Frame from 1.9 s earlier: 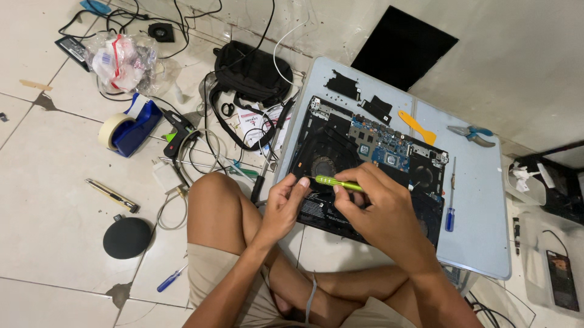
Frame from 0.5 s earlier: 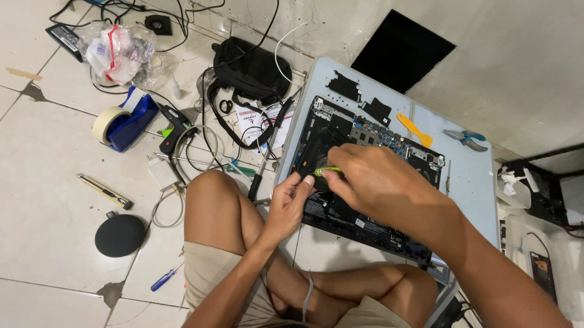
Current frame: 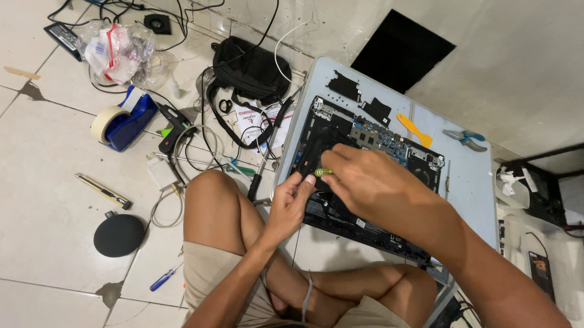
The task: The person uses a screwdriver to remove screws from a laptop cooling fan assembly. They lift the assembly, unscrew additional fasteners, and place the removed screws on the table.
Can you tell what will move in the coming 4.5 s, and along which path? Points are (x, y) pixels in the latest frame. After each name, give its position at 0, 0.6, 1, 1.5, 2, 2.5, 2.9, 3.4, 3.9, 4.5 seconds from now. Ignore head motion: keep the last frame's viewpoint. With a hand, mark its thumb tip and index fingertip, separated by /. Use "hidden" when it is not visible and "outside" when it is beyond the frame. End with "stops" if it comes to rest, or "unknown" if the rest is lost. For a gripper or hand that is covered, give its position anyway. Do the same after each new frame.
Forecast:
green precision screwdriver: (324, 172) (325, 172) (350, 165) (474, 204) (461, 217) (469, 218) (481, 216) (482, 220) (522, 177) (530, 181)
black dual-fan laptop cooling assembly: (339, 197) (339, 196) (351, 187) (375, 194) (374, 199) (380, 199) (383, 200) (387, 200) (400, 201) (413, 164)
left hand: (311, 184)/(321, 173) (310, 184)/(321, 172) (313, 182)/(320, 186) (310, 183)/(316, 163) (308, 186)/(314, 173) (310, 177)/(327, 161) (305, 173)/(326, 160) (301, 181)/(322, 164) (284, 184)/(316, 188) (310, 189)/(331, 176)
right hand: (333, 180)/(329, 176) (336, 182)/(329, 182) (356, 182)/(344, 167) (465, 221)/(462, 208) (457, 225)/(445, 234) (458, 224)/(456, 245) (469, 224)/(463, 229) (479, 228)/(458, 215) (503, 185)/(491, 188) (532, 183)/(508, 181)

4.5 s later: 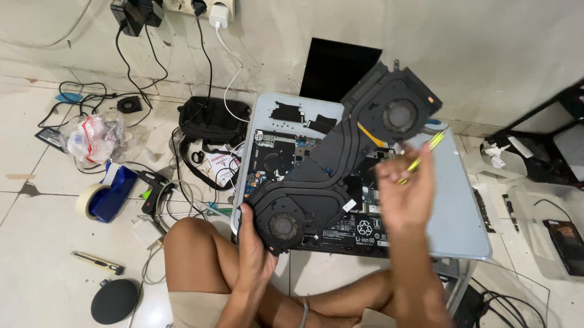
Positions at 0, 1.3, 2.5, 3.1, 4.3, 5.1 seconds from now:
green precision screwdriver: (425, 151) (358, 151) (341, 190) (334, 196) (335, 196) (330, 195)
black dual-fan laptop cooling assembly: (336, 164) (334, 179) (314, 194) stops
left hand: (244, 210)/(270, 194) (289, 148)/(324, 140) (272, 190)/(309, 171) (277, 190)/(313, 172) (285, 195)/(305, 215) (286, 197)/(317, 182)
right hand: (428, 153)/(408, 157) (344, 179)/(347, 178) (343, 200)/(345, 191) (338, 205)/(339, 198) (332, 213)/(342, 202) (331, 206)/(330, 198)

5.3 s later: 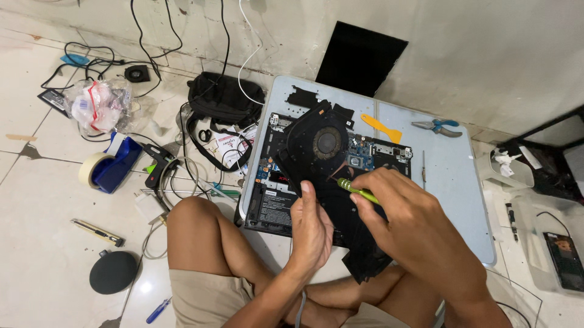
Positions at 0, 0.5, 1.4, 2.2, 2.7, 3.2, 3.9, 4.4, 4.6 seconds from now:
green precision screwdriver: (358, 190) (358, 190) (359, 192) (362, 191) (363, 193) (406, 162) (361, 116) (356, 117) (352, 112)
black dual-fan laptop cooling assembly: (336, 190) (337, 192) (337, 195) (336, 196) (336, 197) (329, 203) (309, 202) (306, 198) (307, 198)
left hand: (305, 187)/(337, 173) (305, 189)/(338, 174) (303, 189)/(336, 174) (303, 189)/(334, 173) (302, 188)/(334, 172) (288, 193)/(316, 176) (260, 190)/(288, 170) (258, 186)/(286, 168) (259, 185)/(290, 169)
right hand: (357, 204)/(357, 197) (353, 204)/(358, 195) (362, 207)/(356, 190) (353, 211)/(363, 185) (364, 205)/(359, 186) (412, 173)/(414, 162) (370, 127)/(365, 123) (362, 126)/(361, 123) (352, 118)/(352, 109)

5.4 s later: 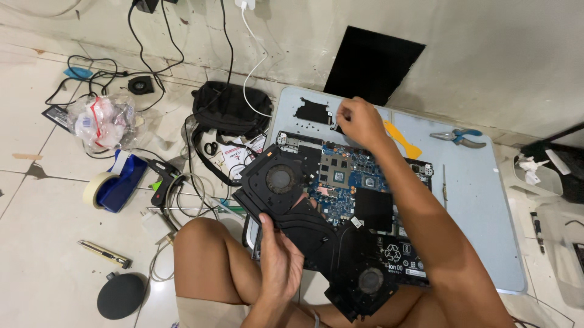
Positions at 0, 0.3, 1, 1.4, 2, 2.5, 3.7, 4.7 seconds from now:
green precision screwdriver: (370, 131) (372, 132) (372, 132) (366, 127) (441, 212) (431, 268) (499, 294) (459, 291)
black dual-fan laptop cooling assembly: (315, 232) (316, 231) (316, 230) (319, 234) (329, 243) (342, 241) (359, 261) (357, 258)
left hand: (263, 220)/(291, 197) (264, 220)/(291, 198) (265, 217)/(294, 195) (269, 218)/(297, 195) (270, 216)/(319, 199) (282, 222)/(334, 202) (316, 225)/(362, 209) (317, 226)/(351, 208)
right hand: (341, 123)/(340, 125) (298, 109)/(299, 113) (359, 122)/(358, 117) (372, 139)/(371, 137) (418, 214)/(395, 218) (412, 276)/(411, 257) (479, 278)/(487, 262) (442, 271)/(447, 262)

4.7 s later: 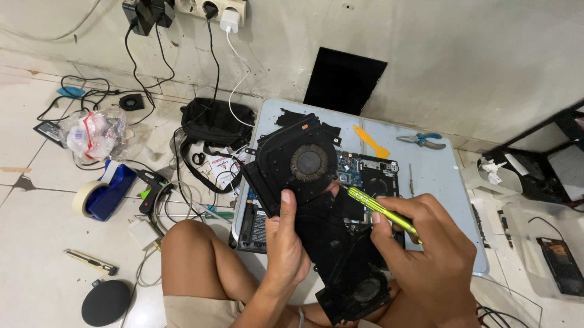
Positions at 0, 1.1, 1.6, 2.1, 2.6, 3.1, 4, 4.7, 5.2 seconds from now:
left hand: (288, 196)/(317, 184) (301, 210)/(304, 186) (301, 213)/(306, 191) (297, 213)/(307, 191) (301, 217)/(309, 196) (298, 214)/(301, 193) (296, 213)/(301, 189) stops
right hand: (381, 216)/(383, 206) (390, 220)/(380, 204) (376, 227)/(386, 208) (369, 224)/(373, 204) (376, 221)/(371, 199) (380, 226)/(369, 204) (378, 224)/(383, 193) (366, 224)/(380, 193) (372, 214)/(365, 192)

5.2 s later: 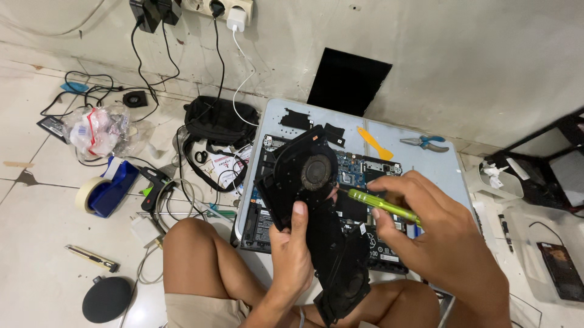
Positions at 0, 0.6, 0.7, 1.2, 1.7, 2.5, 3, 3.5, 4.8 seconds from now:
green precision screwdriver: (381, 205) (383, 199) (396, 190) (373, 162) hidden hidden hidden hidden (366, 231)
black dual-fan laptop cooling assembly: (322, 224) (318, 225) (314, 225) (292, 231) (288, 229) (288, 223) (289, 224) (289, 225) (314, 252)
left hand: (301, 210)/(311, 190) (294, 201)/(315, 188) (287, 200)/(303, 186) (259, 202)/(290, 196) (252, 200)/(283, 193) (256, 201)/(275, 194) (258, 201)/(278, 209) (258, 200)/(261, 227) (287, 221)/(305, 203)
right hand: (380, 216)/(374, 194) (387, 207)/(376, 195) (399, 200)/(386, 183) (378, 173)/(371, 164) (336, 139)/(335, 145) (284, 118)/(286, 123) (278, 122)/(281, 123) (284, 107)/(292, 115) (362, 240)/(363, 223)

